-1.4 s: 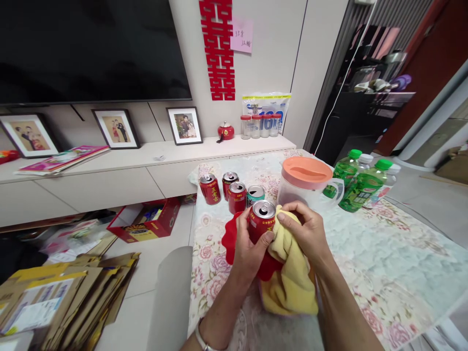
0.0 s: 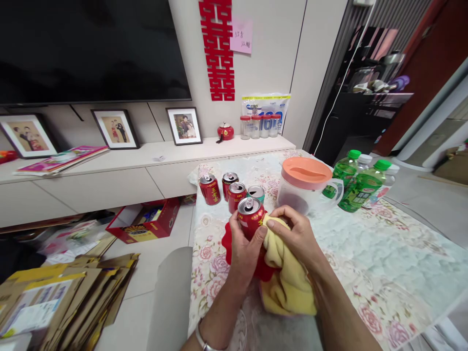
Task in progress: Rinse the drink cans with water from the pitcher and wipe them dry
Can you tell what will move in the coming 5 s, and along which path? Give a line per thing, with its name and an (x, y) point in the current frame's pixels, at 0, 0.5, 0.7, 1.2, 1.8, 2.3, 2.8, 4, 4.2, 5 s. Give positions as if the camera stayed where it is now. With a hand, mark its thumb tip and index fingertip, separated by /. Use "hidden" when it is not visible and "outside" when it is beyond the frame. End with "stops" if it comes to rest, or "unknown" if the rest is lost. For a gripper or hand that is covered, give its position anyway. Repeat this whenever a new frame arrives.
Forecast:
red drink can: (252, 217) (253, 215) (252, 216) (254, 219) (256, 216) (256, 215) (255, 214) (250, 223) (246, 221) (263, 228)
yellow cloth: (287, 273) (284, 273) (283, 273) (282, 275) (285, 280) (287, 281) (287, 283) (289, 286) (284, 285) (302, 284)
left hand: (264, 222)/(246, 212) (259, 223)/(250, 212) (257, 223)/(246, 211) (268, 228)/(243, 208) (273, 224)/(241, 205) (269, 221)/(245, 209) (262, 220)/(250, 210) (273, 231)/(232, 209) (269, 226)/(225, 207) (275, 235)/(250, 211)
right hand: (268, 220)/(271, 221) (272, 212)/(272, 213) (272, 212)/(269, 212) (273, 213)/(262, 206) (275, 212)/(264, 208) (279, 209)/(266, 211) (280, 209)/(267, 213) (279, 205)/(247, 224) (273, 210)/(243, 223) (303, 216)/(286, 200)

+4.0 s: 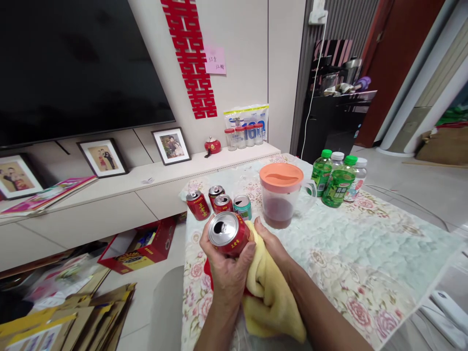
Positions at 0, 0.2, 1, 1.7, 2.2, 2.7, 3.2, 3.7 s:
red drink can: (230, 234) (225, 232) (244, 237) (248, 239) (242, 234) (239, 232) (246, 240) hidden
left hand: (251, 239)/(212, 223) (246, 234)/(205, 222) (255, 242)/(233, 221) (251, 248)/(234, 228) (242, 240)/(234, 222) (247, 241)/(237, 223) (242, 242)/(235, 226) unknown
right hand: (257, 212)/(229, 235) (253, 217)/(226, 235) (273, 221)/(262, 206) (261, 214)/(247, 221) (261, 219)/(253, 213) (255, 229)/(249, 214) (257, 215)/(252, 226) (255, 227)/(249, 215)

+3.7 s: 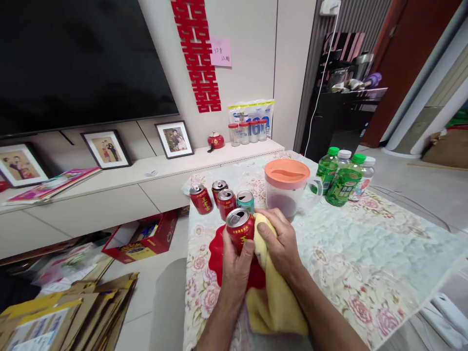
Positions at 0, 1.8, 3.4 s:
right hand: (259, 222)/(253, 210) (263, 221)/(258, 210) (268, 216)/(263, 212)

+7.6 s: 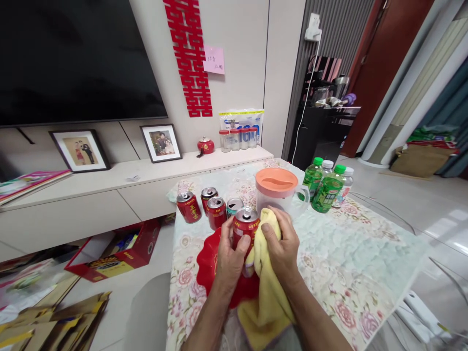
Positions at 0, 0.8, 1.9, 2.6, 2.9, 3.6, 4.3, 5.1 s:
red drink can: (246, 231) (238, 230) (238, 232) (240, 231) (242, 232) (237, 233) stops
yellow cloth: (267, 288) (267, 288) (267, 290) (268, 293) (269, 292) (269, 298) (269, 296) (279, 303)
left hand: (246, 233)/(236, 217) (242, 231)/(231, 213) (246, 233)/(229, 213) (251, 234)/(230, 213) (251, 236)/(232, 214) (238, 233)/(221, 214) (246, 236)/(234, 219) (246, 236)/(231, 220)
right hand: (265, 225)/(266, 210) (258, 225)/(261, 213) (255, 229)/(256, 220) (256, 238)/(247, 230) (262, 231)/(257, 223) (254, 227)/(255, 244) (258, 225)/(251, 234) (287, 254)/(285, 246)

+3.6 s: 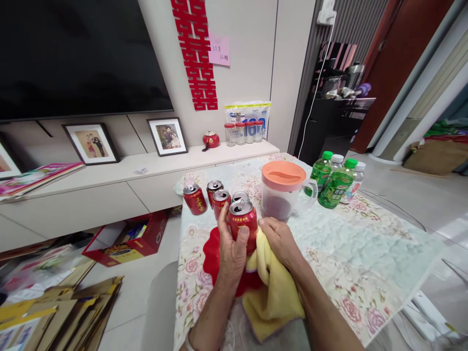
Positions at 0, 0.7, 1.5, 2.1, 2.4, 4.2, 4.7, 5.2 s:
red drink can: (243, 224) (245, 224) (244, 225) (272, 238) (293, 242) (364, 199) stops
yellow cloth: (273, 288) (272, 286) (281, 295) (295, 278) stops
left hand: (243, 225)/(227, 206) (251, 228)/(239, 211) (251, 227)/(236, 212) unknown
right hand: (259, 219)/(259, 236) (264, 218)/(256, 226) (292, 247)/(289, 239) (270, 252)/(289, 202) (282, 250)/(306, 197) (352, 206)/(375, 194) (351, 206)/(369, 197) unknown

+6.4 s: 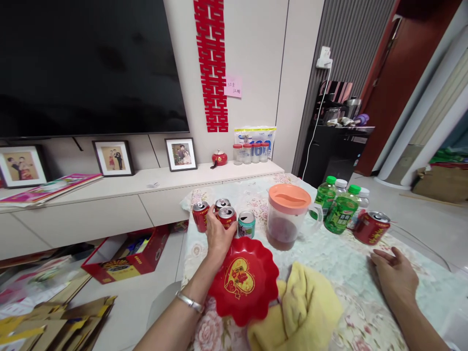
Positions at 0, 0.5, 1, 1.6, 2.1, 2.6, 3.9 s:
red drink can: (227, 220) (241, 247) (242, 252) (242, 251) (244, 251) (245, 250) (248, 249)
clear pitcher with orange lid: (287, 215) (287, 215) (287, 215) (287, 215) (287, 215) (287, 216) (291, 227)
left hand: (233, 219)/(215, 204) (248, 246)/(230, 225) (250, 254)/(236, 241) (250, 253)/(236, 239) (249, 253)/(236, 239) (250, 257)/(237, 239) (249, 261)/(234, 237)

